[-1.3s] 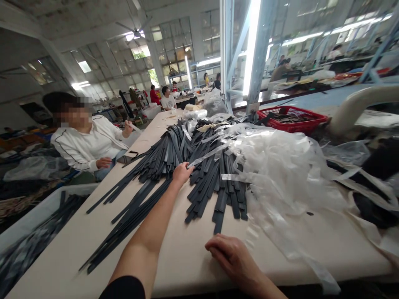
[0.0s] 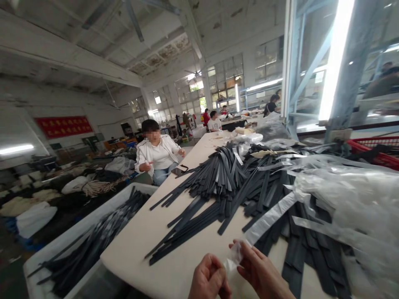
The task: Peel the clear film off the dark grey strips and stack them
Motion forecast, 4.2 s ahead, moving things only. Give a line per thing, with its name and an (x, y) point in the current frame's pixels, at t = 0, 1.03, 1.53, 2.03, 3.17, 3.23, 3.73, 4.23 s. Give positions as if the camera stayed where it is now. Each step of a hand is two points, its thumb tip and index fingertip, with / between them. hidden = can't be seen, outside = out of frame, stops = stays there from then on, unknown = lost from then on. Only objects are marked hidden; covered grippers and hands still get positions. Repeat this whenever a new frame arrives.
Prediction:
clear film sleeve: (268, 220) (261, 197) (261, 200) (257, 207) (258, 209) (258, 209) (257, 208) (248, 214)
right hand: (240, 239)/(232, 241) (236, 221)/(230, 227) (236, 222)/(231, 233) (233, 228)/(229, 234) (232, 231)/(227, 238) (232, 231)/(227, 238) (233, 228)/(228, 240) (235, 224)/(230, 231)

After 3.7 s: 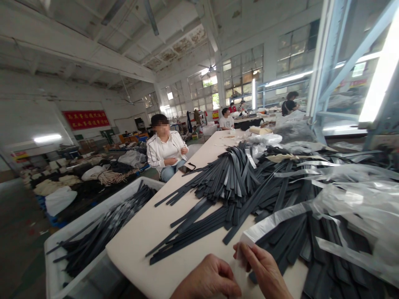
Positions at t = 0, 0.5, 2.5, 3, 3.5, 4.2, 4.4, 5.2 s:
clear film sleeve: (271, 222) (260, 228) (150, 262) hidden hidden (156, 256) (152, 267) (148, 283)
dark grey strip: hidden hidden hidden hidden (278, 268) (207, 277) (209, 277) (216, 282)
left hand: (238, 296)/(237, 291) outside unknown
right hand: (241, 243)/(234, 253) (244, 238)/(237, 244) (273, 218)/(268, 234) (281, 204)/(278, 216) (286, 266)/(282, 270) (205, 281)/(206, 286) (201, 278)/(202, 282) (200, 282)/(202, 289)

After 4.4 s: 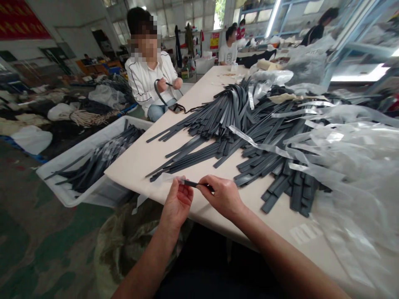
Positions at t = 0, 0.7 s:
clear film sleeve: (156, 182) (154, 192)

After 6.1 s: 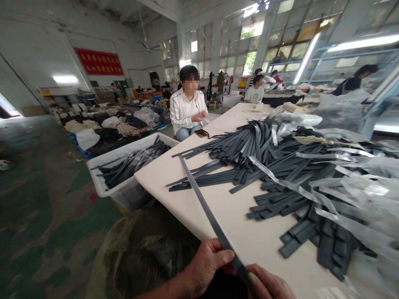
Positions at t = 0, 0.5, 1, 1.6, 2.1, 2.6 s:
clear film sleeve: (206, 208) (204, 204) (196, 238) (232, 282) (233, 273) (247, 276)
dark grey strip: (226, 245) (219, 237) (199, 254) (239, 289) (233, 273) (247, 276)
left hand: (235, 253)/(238, 260) (224, 243)/(230, 239) (191, 182)/(196, 180) (244, 246)/(244, 246) (244, 254)/(238, 273) (235, 264)/(229, 289)

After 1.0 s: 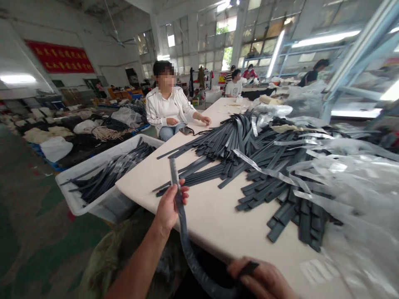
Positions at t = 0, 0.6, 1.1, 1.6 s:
clear film sleeve: (186, 241) (224, 280) (224, 270) (237, 270)
dark grey strip: (190, 257) (231, 284) (224, 270) (237, 270)
left hand: (176, 183)/(181, 180) (232, 239)/(234, 238) (233, 247)/(230, 267) (226, 259)/(223, 284)
right hand: (240, 273)/(232, 282) (232, 218)/(221, 214) (250, 213)/(237, 211) (278, 211)/(264, 209)

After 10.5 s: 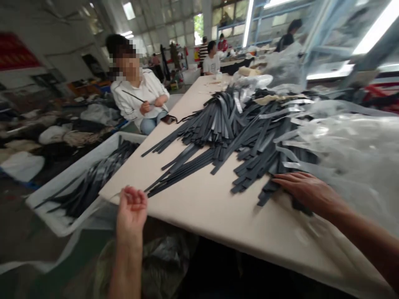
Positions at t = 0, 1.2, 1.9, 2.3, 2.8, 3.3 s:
clear film sleeve: hidden (150, 195) (158, 214) (127, 216) (66, 244) (85, 222)
dark grey strip: hidden (226, 191) (226, 197) (198, 201) (189, 219) (183, 223)
right hand: (282, 185)/(270, 181) (185, 192)/(178, 183) (182, 198)/(174, 188) (196, 201)/(198, 203) (183, 219)/(187, 224) (183, 221)/(190, 230)

